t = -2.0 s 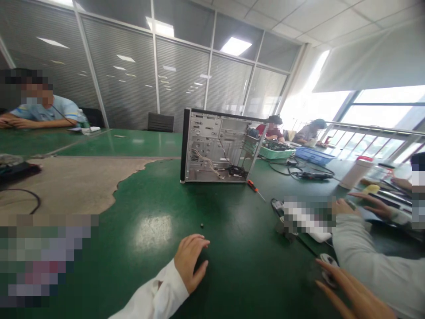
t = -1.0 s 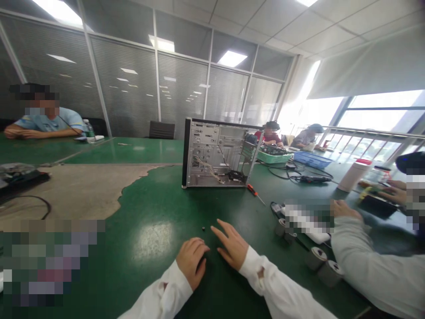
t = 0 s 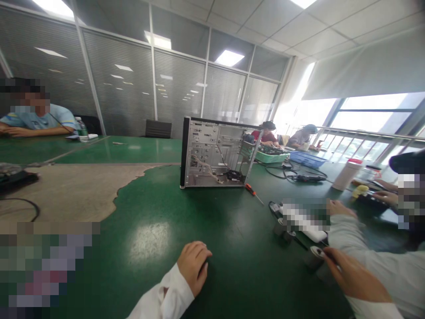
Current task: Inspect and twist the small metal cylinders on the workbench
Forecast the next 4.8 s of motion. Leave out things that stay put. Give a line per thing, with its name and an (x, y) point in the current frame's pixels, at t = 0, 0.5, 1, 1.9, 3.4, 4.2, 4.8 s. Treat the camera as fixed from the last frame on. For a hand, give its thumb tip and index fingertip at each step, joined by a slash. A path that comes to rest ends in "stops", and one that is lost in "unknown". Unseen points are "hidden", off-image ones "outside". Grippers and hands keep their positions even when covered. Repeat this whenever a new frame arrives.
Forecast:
grey metal cylinder: (314, 257) (314, 257) (314, 257) hidden (195, 229) (197, 230) (198, 235)
left hand: (204, 264)/(213, 258) (204, 265)/(213, 258) (205, 264)/(213, 258) (204, 264)/(212, 258) (193, 234)/(191, 222) (190, 231)/(187, 218) (192, 229)/(192, 228)
right hand: (324, 259)/(322, 253) (333, 262)/(331, 259) (331, 267)/(331, 262) unknown

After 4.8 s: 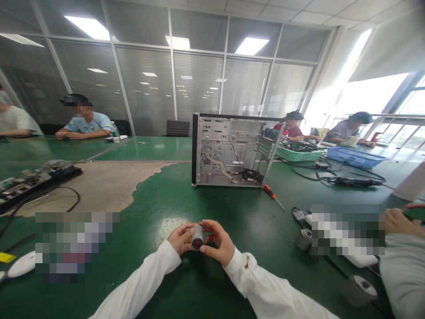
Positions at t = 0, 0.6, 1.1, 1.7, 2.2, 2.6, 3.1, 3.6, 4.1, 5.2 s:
grey metal cylinder: (197, 237) (202, 230) (206, 225) (204, 228) (199, 233) (193, 229) (201, 234) (203, 235) (201, 232) (198, 231)
left hand: (195, 229)/(196, 227) (195, 228)/(197, 232) (197, 235)/(197, 231) (199, 236)/(198, 235) (197, 229)/(198, 228) (186, 218)/(199, 225) (201, 236)/(196, 225) (203, 249)/(202, 224) (201, 245)/(200, 229) (198, 238)/(197, 227)
right hand: (202, 250)/(204, 223) (210, 233)/(206, 224) (214, 223)/(205, 225) (212, 228)/(205, 225) (202, 237)/(200, 232) (214, 221)/(208, 223) (211, 225)/(206, 226) (204, 246)/(205, 219) (205, 239)/(203, 222) (214, 225)/(212, 223)

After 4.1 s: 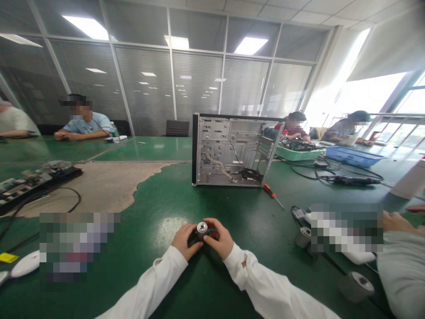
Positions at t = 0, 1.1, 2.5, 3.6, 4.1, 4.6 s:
grey metal cylinder: (202, 231) (199, 230) (186, 225) (223, 257) outside outside
left hand: (202, 244)/(201, 228) (199, 237)/(198, 226) (179, 233)/(185, 217) (200, 247)/(205, 246) (198, 243)/(203, 244) (199, 242)/(204, 242)
right hand: (206, 238)/(204, 222) (215, 224)/(213, 222) (228, 228)/(219, 221) (222, 269)/(217, 244) outside/(362, 309) (330, 290)/(337, 272)

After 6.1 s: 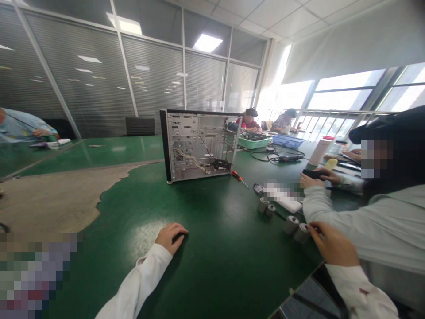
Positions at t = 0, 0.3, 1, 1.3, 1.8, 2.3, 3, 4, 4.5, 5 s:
grey metal cylinder: (291, 225) (291, 225) (282, 220) (224, 223) (177, 220) (179, 218) (180, 218) (187, 224) (185, 220) (168, 216)
left hand: (182, 235)/(187, 234) (182, 235)/(187, 234) (182, 236)/(187, 235) (181, 236)/(186, 232) (176, 231)/(171, 213) (179, 225)/(178, 212) (178, 223)/(170, 213) (181, 225)/(181, 224) (181, 221)/(186, 221) (158, 213)/(174, 214)
right hand: (309, 228)/(310, 225) (307, 228)/(309, 226) (280, 221)/(279, 209) (226, 229)/(222, 211) (185, 231)/(182, 207) (190, 227)/(184, 209) (190, 232)/(182, 212) (188, 234)/(184, 217) (187, 233)/(185, 214) (190, 230)/(184, 214)

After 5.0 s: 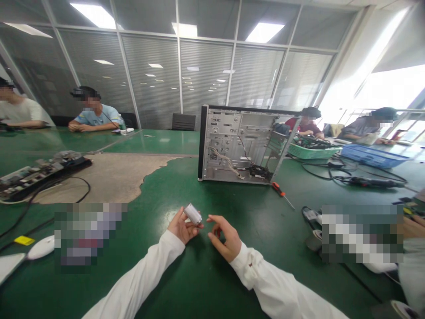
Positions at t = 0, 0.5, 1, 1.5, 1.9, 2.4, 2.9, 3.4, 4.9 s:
grey metal cylinder: (193, 214) (194, 213) (203, 220) (208, 227) (211, 226) (206, 226) (206, 227) (197, 219) (247, 257)
small dark nut: hidden hidden hidden hidden hidden hidden (208, 220) (222, 217) (222, 217)
left hand: (184, 207)/(199, 213) (188, 209)/(197, 211) (206, 227)/(202, 213) (207, 236)/(208, 213) (207, 240)/(212, 216) (207, 237)/(207, 219) (208, 237)/(208, 224) (196, 228)/(195, 215) (206, 238)/(211, 237)
right hand: (213, 236)/(210, 218) (214, 236)/(208, 220) (213, 233)/(209, 219) (211, 235)/(212, 213) (211, 236)/(212, 212) (212, 231)/(209, 219) (211, 226)/(207, 222) (225, 221)/(224, 215) (250, 265)/(243, 245)

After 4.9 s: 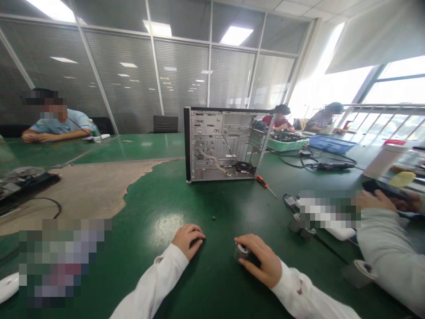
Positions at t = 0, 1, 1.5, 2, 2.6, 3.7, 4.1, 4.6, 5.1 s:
grey metal cylinder: (359, 274) (359, 274) (359, 274) hidden hidden (204, 229) (204, 227) (206, 227) (212, 223)
grey metal cylinder: (241, 253) (320, 247) stops
left hand: (200, 241)/(205, 240) (199, 241)/(204, 239) (198, 242)/(203, 239) (197, 242)/(203, 239) (198, 242)/(203, 239) (189, 242)/(198, 220) (193, 241)/(200, 226) (198, 243)/(201, 227) (206, 248)/(207, 228)
right hand: (245, 260)/(237, 241) (219, 231)/(210, 220) (277, 228)/(272, 222) (316, 235)/(315, 231) (333, 253)/(340, 243) (210, 241)/(205, 213) (212, 240)/(204, 216) (209, 235)/(204, 219) (215, 218)/(211, 214)

